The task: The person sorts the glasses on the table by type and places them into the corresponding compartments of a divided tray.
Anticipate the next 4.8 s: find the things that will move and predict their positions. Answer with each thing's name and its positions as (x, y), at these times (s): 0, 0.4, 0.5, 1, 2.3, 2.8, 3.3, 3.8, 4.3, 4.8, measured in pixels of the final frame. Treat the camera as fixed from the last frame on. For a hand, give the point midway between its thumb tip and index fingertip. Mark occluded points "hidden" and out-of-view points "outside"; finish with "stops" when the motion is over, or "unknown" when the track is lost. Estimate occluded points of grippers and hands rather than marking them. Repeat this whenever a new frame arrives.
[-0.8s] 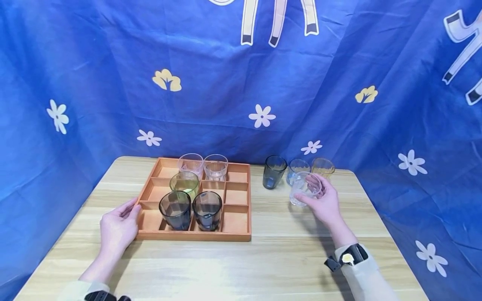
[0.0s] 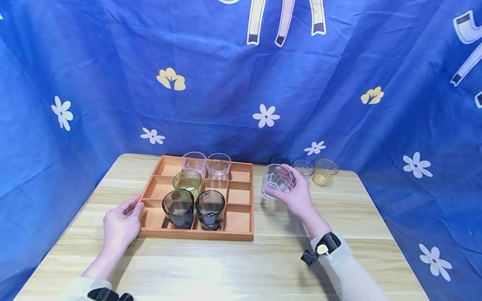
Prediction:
clear glass: (276, 182) (265, 174) (263, 173) (255, 167) (243, 167) stops
right hand: (261, 178) (251, 170) (249, 168) (240, 162) (228, 164) (228, 167) (228, 168) (232, 165) (237, 163) (243, 161)

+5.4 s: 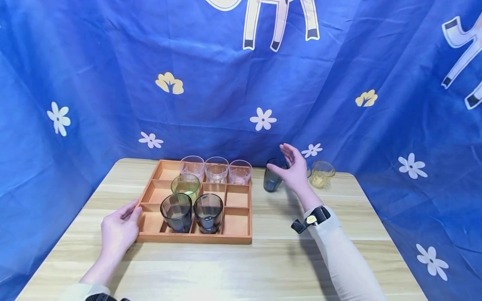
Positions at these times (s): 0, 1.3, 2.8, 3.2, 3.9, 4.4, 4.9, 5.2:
dark gray glass: (274, 175) (274, 174) (271, 175) (267, 181) (253, 192) (243, 201) (240, 209) (239, 212)
right hand: (264, 155) (260, 168) (256, 169) (251, 176) (235, 188) (224, 198) (220, 206) (221, 209)

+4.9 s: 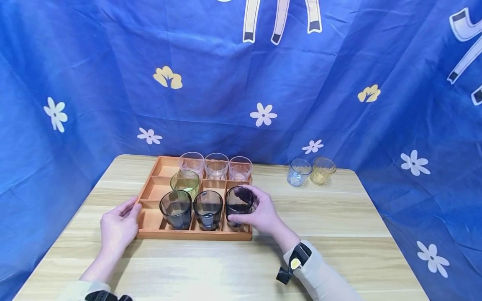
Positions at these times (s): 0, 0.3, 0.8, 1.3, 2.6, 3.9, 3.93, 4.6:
right hand: (220, 204) (221, 206) (221, 207) (228, 205) (272, 187) (297, 172) (297, 171) (292, 168)

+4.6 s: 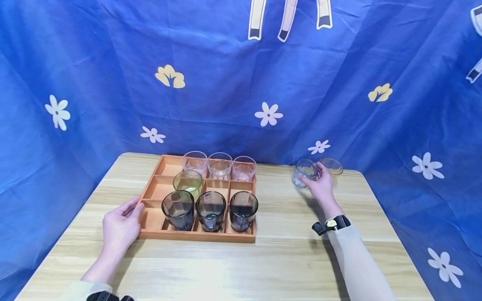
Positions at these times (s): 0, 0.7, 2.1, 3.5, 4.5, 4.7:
light blue glass: (304, 173) (304, 173) (281, 173) (238, 171) (219, 174) (219, 174)
right hand: (297, 169) (292, 168) (268, 168) (222, 168) (205, 174) (204, 176)

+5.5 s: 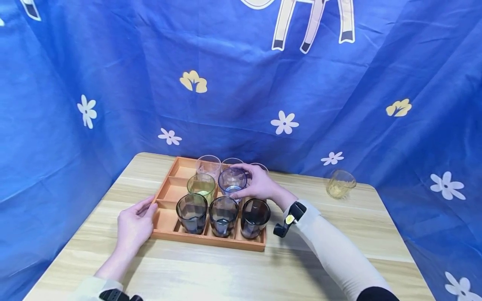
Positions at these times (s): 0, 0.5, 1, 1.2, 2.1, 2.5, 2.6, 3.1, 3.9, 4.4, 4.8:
right hand: (217, 183) (216, 186) (215, 188) (216, 188) (218, 188) (221, 185) (221, 184) (236, 180) (298, 180) (334, 178) (342, 178)

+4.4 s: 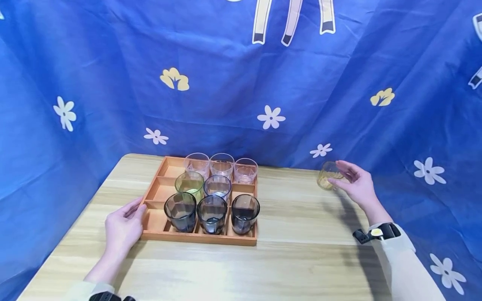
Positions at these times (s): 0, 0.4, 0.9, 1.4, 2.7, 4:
yellow glass: (330, 176) (330, 176) (329, 175) (327, 176) (298, 175) (252, 182)
right hand: (322, 171) (330, 170) (324, 171) (319, 170) (285, 170) (241, 181)

